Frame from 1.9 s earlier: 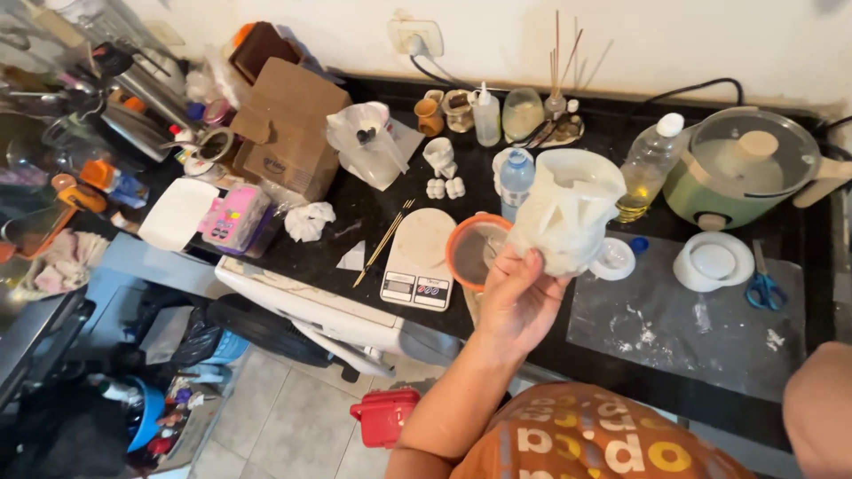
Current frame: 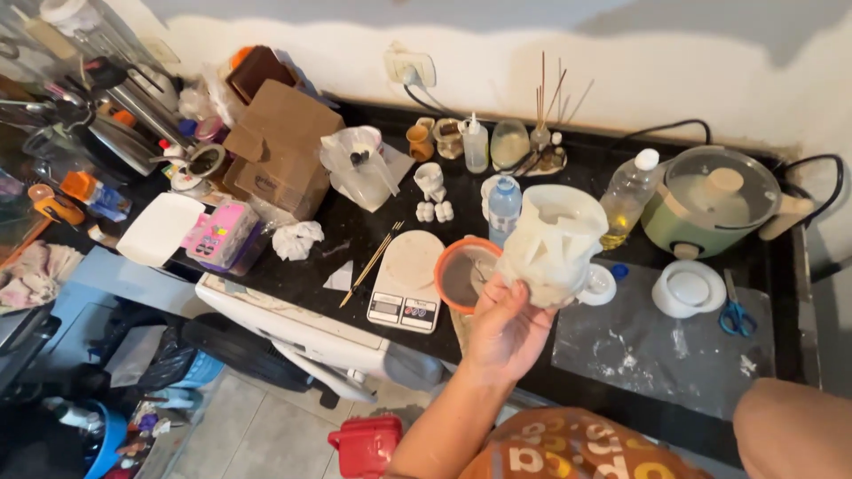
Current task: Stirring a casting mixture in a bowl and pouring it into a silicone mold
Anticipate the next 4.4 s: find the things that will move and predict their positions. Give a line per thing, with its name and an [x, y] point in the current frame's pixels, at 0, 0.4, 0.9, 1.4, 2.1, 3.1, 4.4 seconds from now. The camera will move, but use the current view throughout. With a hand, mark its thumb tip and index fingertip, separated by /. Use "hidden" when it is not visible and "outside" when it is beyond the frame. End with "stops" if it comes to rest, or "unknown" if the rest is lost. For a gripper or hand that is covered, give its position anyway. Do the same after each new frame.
white silicone mold: [554, 245] [552, 236] [561, 226] [550, 213] [570, 222] [547, 229] [538, 332]
left hand: [525, 278]/[532, 252] [525, 280]/[533, 239] [548, 273]/[541, 240] [526, 257]/[531, 236] [527, 241]/[549, 226] [510, 249]/[529, 237] [546, 339]/[521, 299]
right hand: outside/[849, 327] [585, 280]/[598, 171] [522, 252]/[529, 195] [562, 256]/[557, 178] [529, 257]/[542, 187] [544, 279]/[562, 209] [520, 345]/[526, 300]

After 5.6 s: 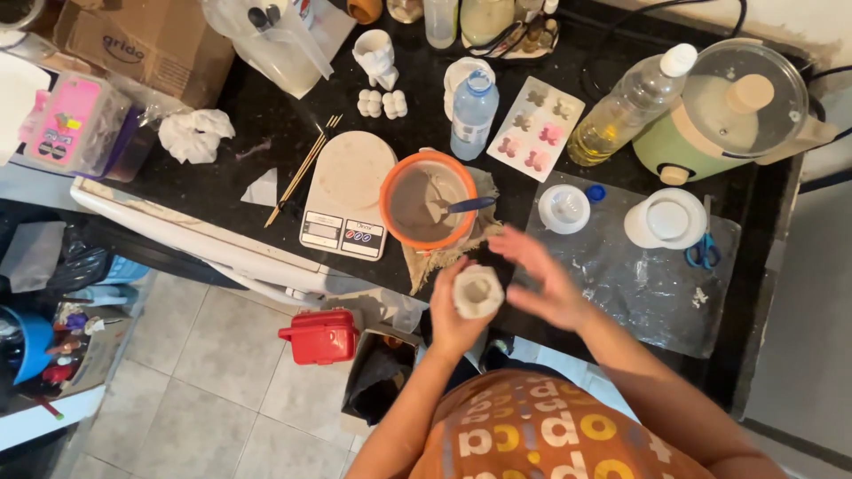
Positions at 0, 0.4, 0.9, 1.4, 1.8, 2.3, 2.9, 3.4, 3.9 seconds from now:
white silicone mold: [477, 291] [361, 272] [380, 275] [348, 218] [389, 197] [400, 196] [394, 196] [392, 196] [379, 194]
blue-handled metal spoon: [457, 206] [448, 200] [433, 220] [475, 188] [486, 136] [463, 138] [442, 140] [377, 182] [342, 254]
left hand: [499, 303]/[465, 260] [393, 278]/[366, 244] [401, 285]/[382, 248] [370, 234]/[342, 193] [407, 218]/[386, 171] [419, 217]/[400, 166] [414, 218]/[395, 167] [413, 216]/[394, 167] [400, 216]/[382, 166]
right hand: [501, 293]/[502, 227] [460, 208]/[454, 200] [471, 214]/[460, 213] [552, 174]/[533, 176] [590, 89]/[553, 110] [564, 83]/[528, 101] [543, 85]/[520, 99] [469, 177]/[451, 155] [392, 305]/[383, 276]

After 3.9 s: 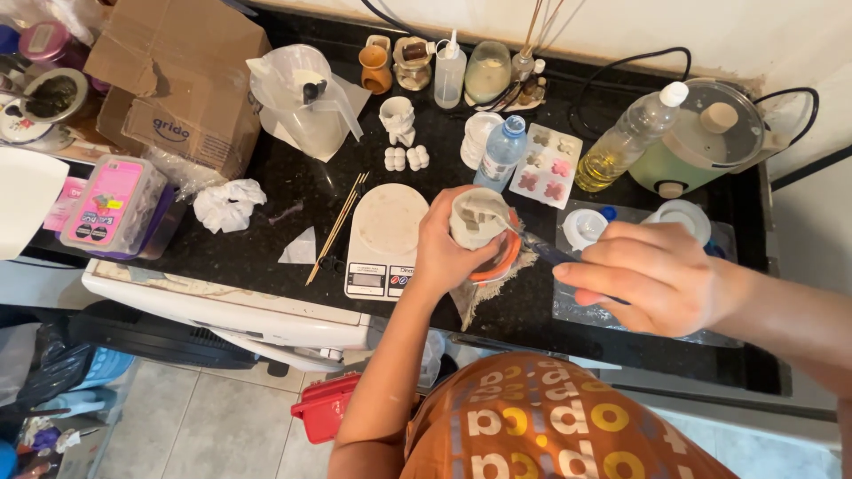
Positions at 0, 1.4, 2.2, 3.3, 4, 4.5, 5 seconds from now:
white silicone mold: [478, 220] [416, 269] [411, 256] [477, 239] [473, 235] [469, 235] [440, 216]
blue-handled metal spoon: [539, 247] [485, 231] [527, 224] [572, 203] [541, 270] [559, 220] [560, 185]
left hand: [497, 237]/[481, 194] [441, 286]/[421, 246] [438, 271]/[414, 235] [496, 256]/[478, 209] [492, 250]/[479, 212] [491, 248]/[472, 206] [466, 232]/[442, 196]
right hand: [575, 291]/[563, 267] [491, 244]/[485, 240] [585, 211]/[569, 212] [664, 197]/[635, 181] [582, 318]/[569, 289] [650, 226]/[616, 217] [624, 179]/[614, 182]

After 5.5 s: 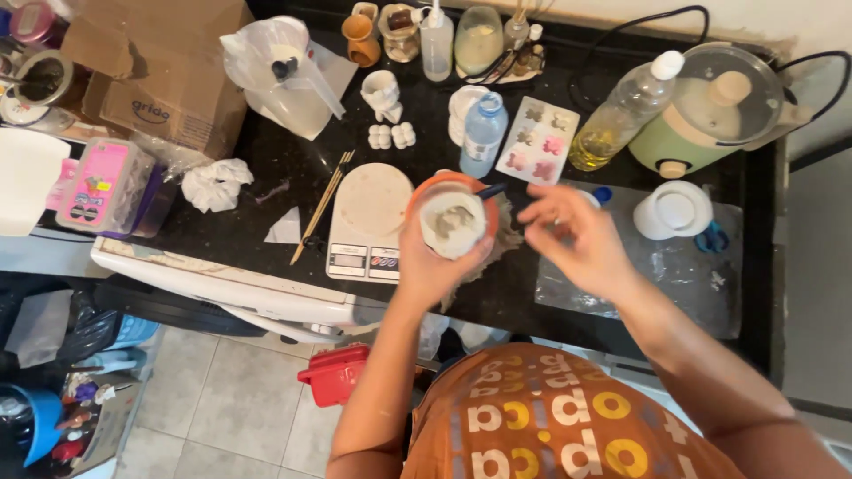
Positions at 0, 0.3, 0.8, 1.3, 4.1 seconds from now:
white silicone mold: [451, 222] [554, 244] [541, 275] [536, 273] [824, 205]
left hand: [508, 230]/[463, 182] [579, 265]/[543, 224] [552, 278]/[524, 242] [539, 279]/[524, 244] [745, 296]/[819, 215]
right hand: [527, 236]/[531, 189] [548, 279]/[565, 223] [537, 287]/[538, 245] [535, 288]/[543, 244] [708, 361]/[811, 295]

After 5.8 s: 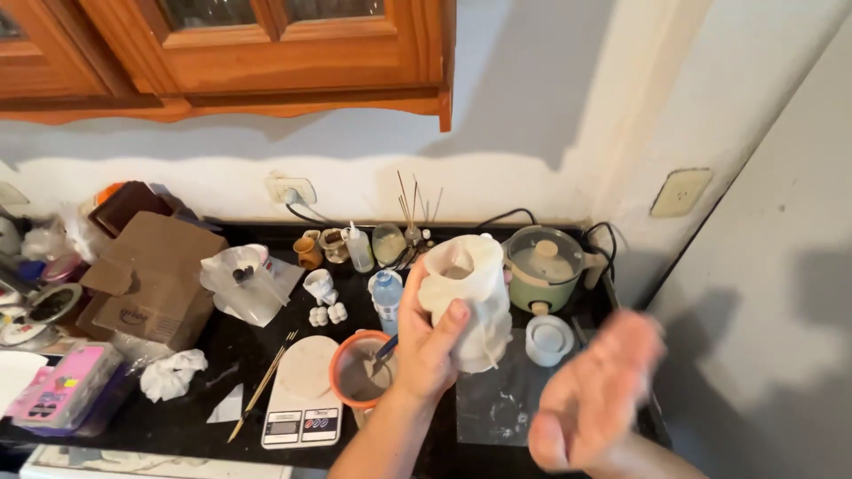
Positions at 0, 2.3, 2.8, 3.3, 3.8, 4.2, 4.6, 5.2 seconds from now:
white silicone mold: [467, 301] [453, 288] [457, 301] [447, 313] [455, 300] [470, 305] [448, 302] [444, 309]
left hand: [463, 313]/[459, 254] [471, 309]/[453, 277] [471, 319]/[457, 262] [459, 328]/[461, 262] [477, 318]/[446, 256] [492, 348]/[465, 256] [483, 337]/[456, 263] [480, 333]/[456, 263]
right hand: [545, 441]/[606, 381] [483, 410]/[515, 338] [486, 358]/[498, 334] [536, 437]/[618, 377] [502, 402]/[556, 384] [513, 347]/[496, 293] [498, 415]/[565, 324] [493, 436]/[527, 338]

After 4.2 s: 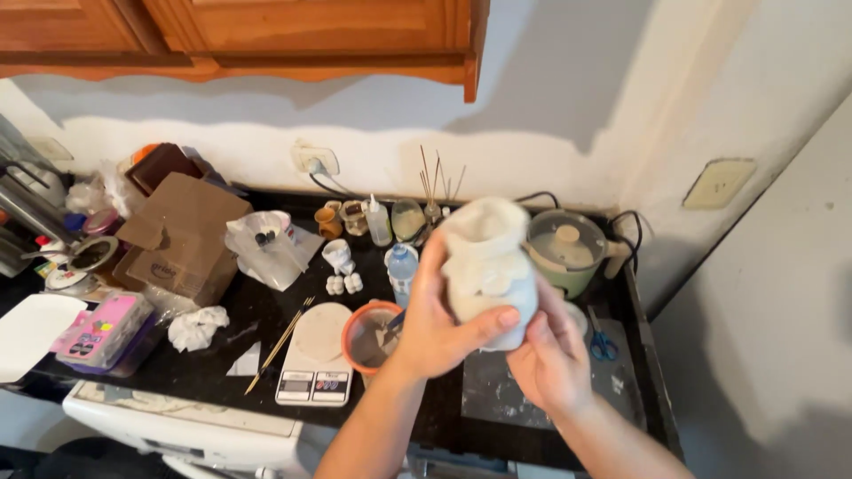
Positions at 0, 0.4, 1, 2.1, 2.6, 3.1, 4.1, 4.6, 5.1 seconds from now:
white silicone mold: [489, 271] [467, 266] [462, 272] [449, 272] [440, 273] [444, 273] [452, 281] [453, 291] [446, 271]
left hand: [509, 314]/[487, 220] [499, 301]/[477, 227] [497, 297]/[477, 226] [479, 296]/[474, 241] [469, 284]/[463, 239] [478, 272]/[448, 237] [491, 289]/[469, 244] [485, 313]/[464, 232] [481, 287]/[450, 235]
right hand: [530, 317]/[516, 263] [510, 381]/[586, 296] [503, 400]/[546, 306] [503, 353]/[545, 329] [463, 386]/[516, 330] [499, 316]/[467, 302] [493, 293]/[476, 297] [486, 301]/[473, 304] [470, 310]/[471, 315]

